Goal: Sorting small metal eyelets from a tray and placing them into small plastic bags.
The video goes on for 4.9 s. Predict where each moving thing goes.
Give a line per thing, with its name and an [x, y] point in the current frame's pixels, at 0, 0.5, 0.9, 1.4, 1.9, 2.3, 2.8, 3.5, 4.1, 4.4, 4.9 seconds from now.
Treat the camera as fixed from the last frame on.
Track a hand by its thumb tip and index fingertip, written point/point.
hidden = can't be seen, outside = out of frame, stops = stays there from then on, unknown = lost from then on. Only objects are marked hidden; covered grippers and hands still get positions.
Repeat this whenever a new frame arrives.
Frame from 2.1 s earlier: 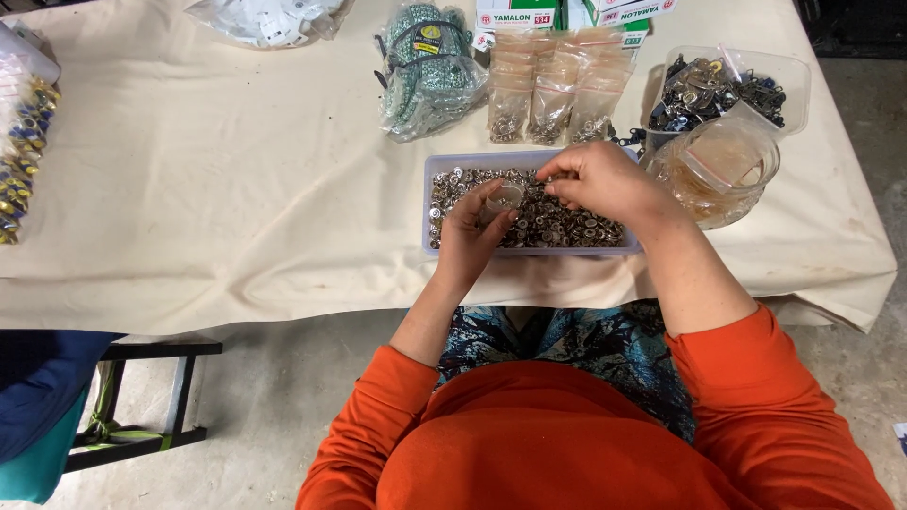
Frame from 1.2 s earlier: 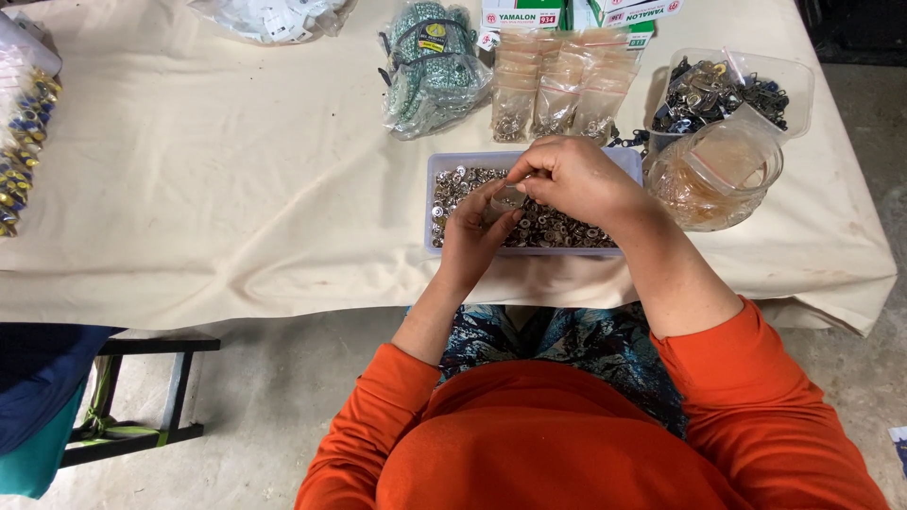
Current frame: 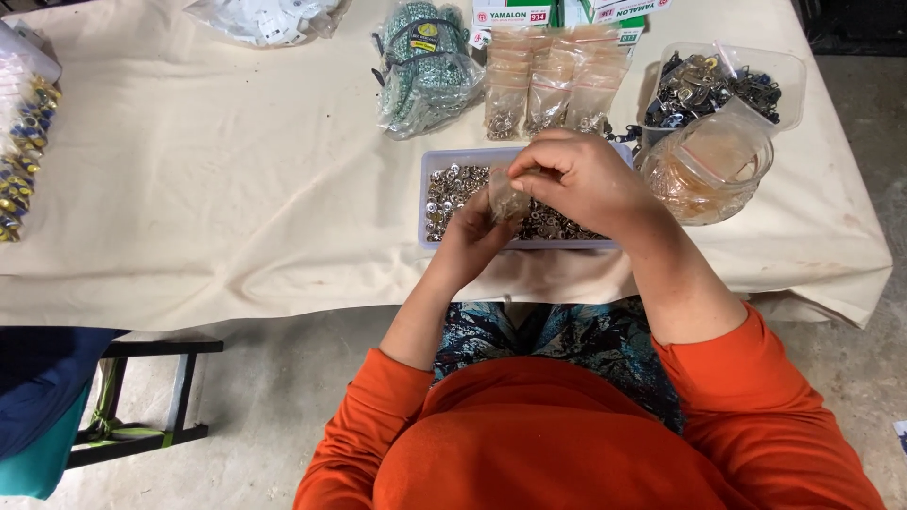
small clear zip bag: [507, 195] [527, 230] [555, 265] [556, 107] [548, 112] stops
small clear zip bag: [727, 143] [727, 143] [727, 143] [727, 143] [727, 143] [727, 143] [730, 132] [551, 198] [517, 209] [517, 233] [516, 289]
left hand: [520, 223]/[519, 189] [534, 248]/[538, 248] [535, 302]/[545, 284] [520, 308]/[529, 282] [517, 305]/[528, 281] [512, 298]/[523, 280] [512, 298]/[522, 279] [529, 223]/[509, 156] [519, 208]/[521, 208] [522, 235]/[524, 220] [520, 287]/[538, 259]
right hand: [516, 182]/[512, 178] [540, 214]/[547, 217] [570, 272]/[574, 274] [572, 116]/[569, 106] [521, 127]/[517, 126] [546, 110]/[546, 76] [699, 163]/[694, 152] [590, 169]/[573, 162] [553, 211]/[539, 182] [530, 239]/[525, 226] [528, 292]/[520, 302]

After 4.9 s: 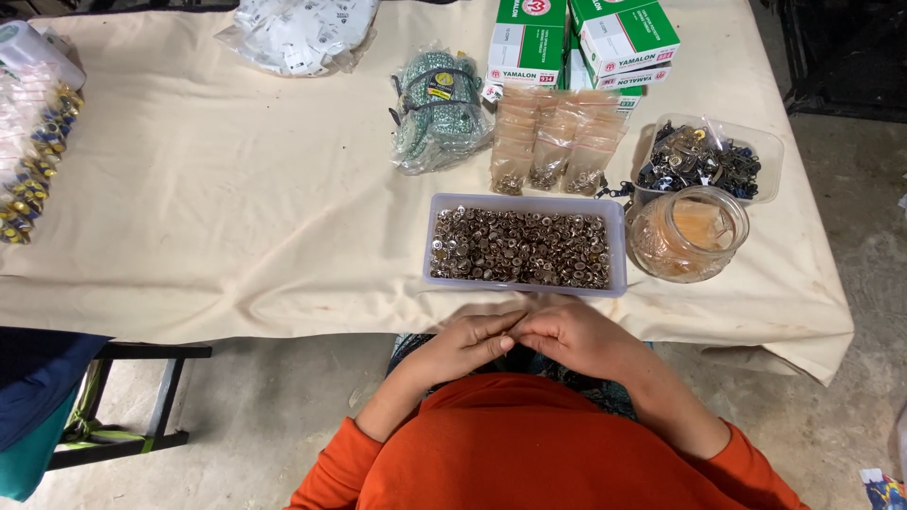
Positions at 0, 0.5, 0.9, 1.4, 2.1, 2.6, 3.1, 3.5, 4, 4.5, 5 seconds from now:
small clear zip bag: [510, 333] [506, 357] [488, 314] [475, 241] [504, 233] stops
left hand: [514, 332]/[532, 306] [510, 385]/[530, 360] [497, 327]/[506, 298] [487, 256]/[474, 223] [521, 243]/[510, 210] stops
right hand: [521, 336]/[513, 343] [509, 378]/[513, 382] [553, 271]/[549, 245] [528, 254]/[521, 250] [528, 220]/[519, 212] [525, 222]/[513, 214] [520, 215]/[510, 211] [521, 219]/[508, 213] [527, 215]/[516, 209] [526, 261]/[517, 239] [542, 241]/[534, 222]

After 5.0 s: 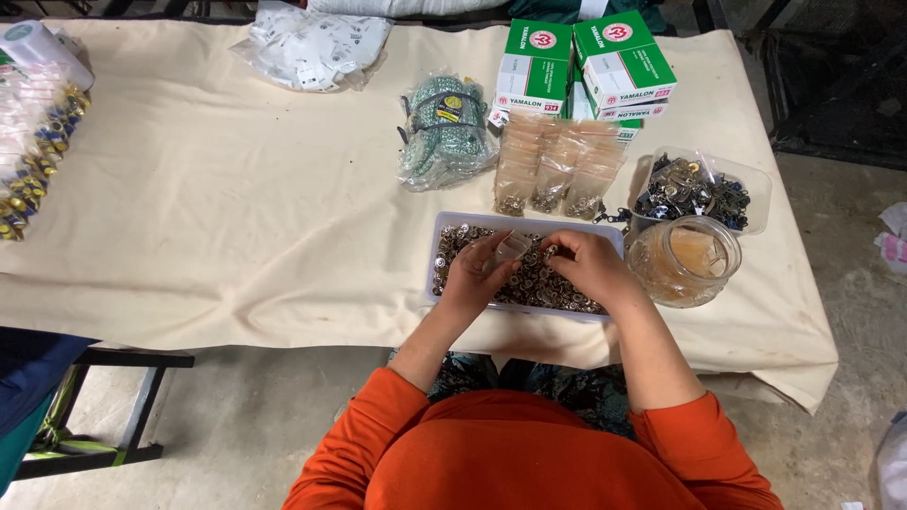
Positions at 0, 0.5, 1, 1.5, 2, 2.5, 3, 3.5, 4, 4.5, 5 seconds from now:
right hand: [548, 263]/[540, 245] [533, 255]/[521, 236] [533, 251]/[526, 242] [548, 252]/[546, 246] [550, 274]/[542, 262] [544, 246]/[535, 238] [541, 239]/[532, 231] [543, 233]/[533, 226] [533, 235]/[525, 228] [534, 299]/[531, 270] [554, 265]/[544, 253]

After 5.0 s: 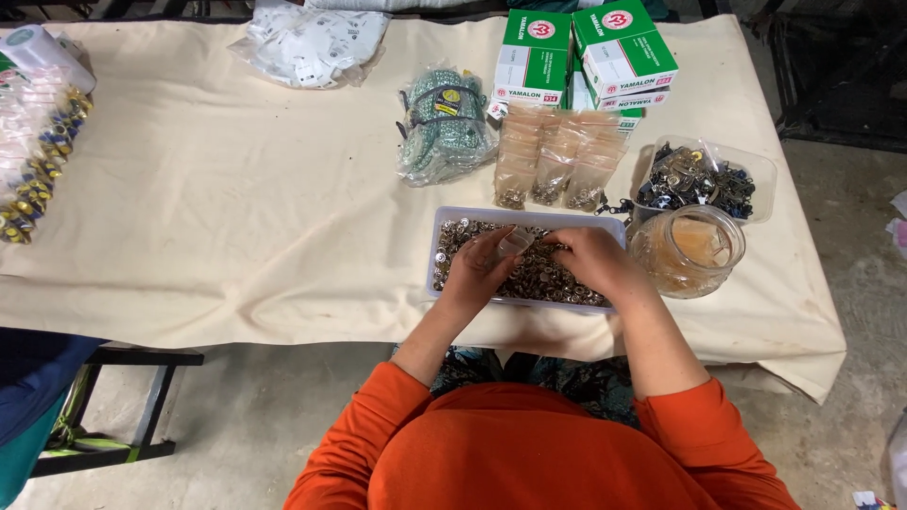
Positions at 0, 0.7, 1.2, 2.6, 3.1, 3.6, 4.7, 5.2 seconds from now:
right hand: [554, 257]/[544, 245] [539, 233]/[529, 223] [534, 235]/[524, 225] [550, 238]/[541, 230] [536, 230]/[526, 223] [529, 235]/[519, 229] [549, 269]/[542, 267] [530, 224]/[525, 222]

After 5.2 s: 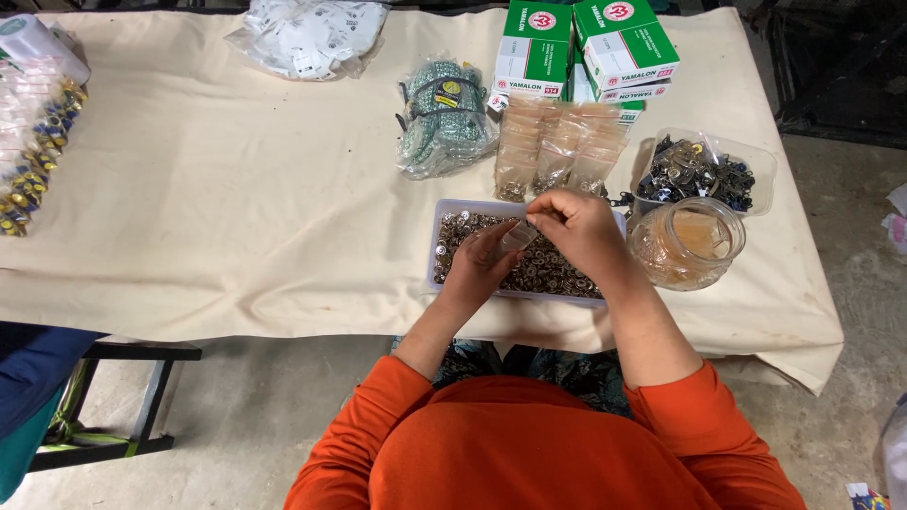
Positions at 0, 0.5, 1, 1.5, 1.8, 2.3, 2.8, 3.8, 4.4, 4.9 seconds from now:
right hand: [532, 215]/[527, 212] [524, 222]/[519, 217] [566, 240]/[560, 236] [552, 257]/[548, 247] [557, 240]/[549, 228] [540, 221]/[530, 208] [532, 222]/[518, 215] [551, 238]/[545, 229] [547, 224]/[539, 216] [537, 225]/[529, 215]

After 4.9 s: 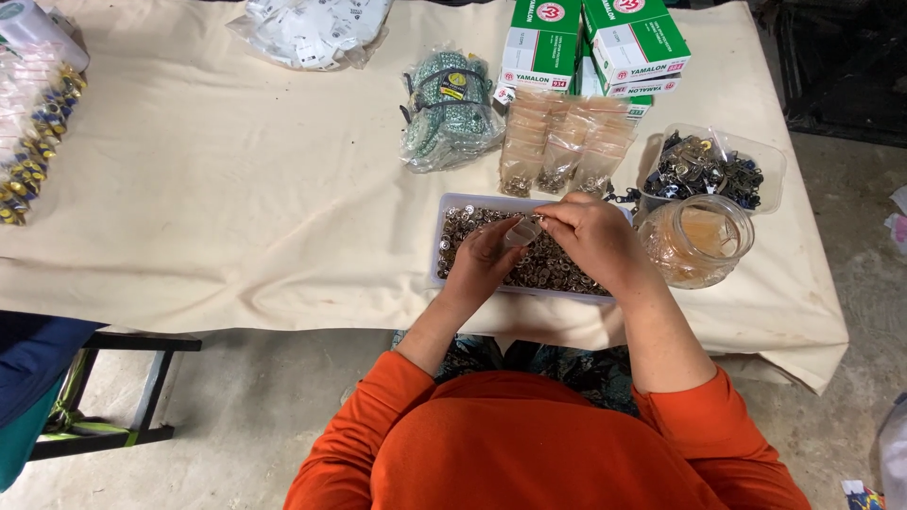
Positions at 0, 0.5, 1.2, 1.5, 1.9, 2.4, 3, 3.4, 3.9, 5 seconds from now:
small clear zip bag: [520, 234] [520, 233] [537, 243] [538, 243] [583, 203] [559, 171] stops
small clear zip bag: hidden hidden hidden hidden [706, 229] [706, 229] [706, 229] [705, 230] [704, 230] [682, 201]
left hand: [526, 250]/[517, 220] [525, 250]/[519, 220] [550, 277]/[545, 222] [549, 266]/[552, 250] [526, 270]/[515, 225] [527, 282]/[529, 248] [527, 285]/[526, 245] [523, 280]/[523, 246] [523, 279]/[524, 246] [552, 283]/[554, 243]
right hand: [544, 221]/[536, 211] [527, 226]/[522, 203] [539, 222]/[545, 221] [537, 246]/[537, 229] [604, 203]/[596, 197] [564, 174]/[563, 175] [580, 205]/[579, 199] [707, 245]/[709, 223] [729, 231]/[722, 228] [698, 210]/[690, 213]

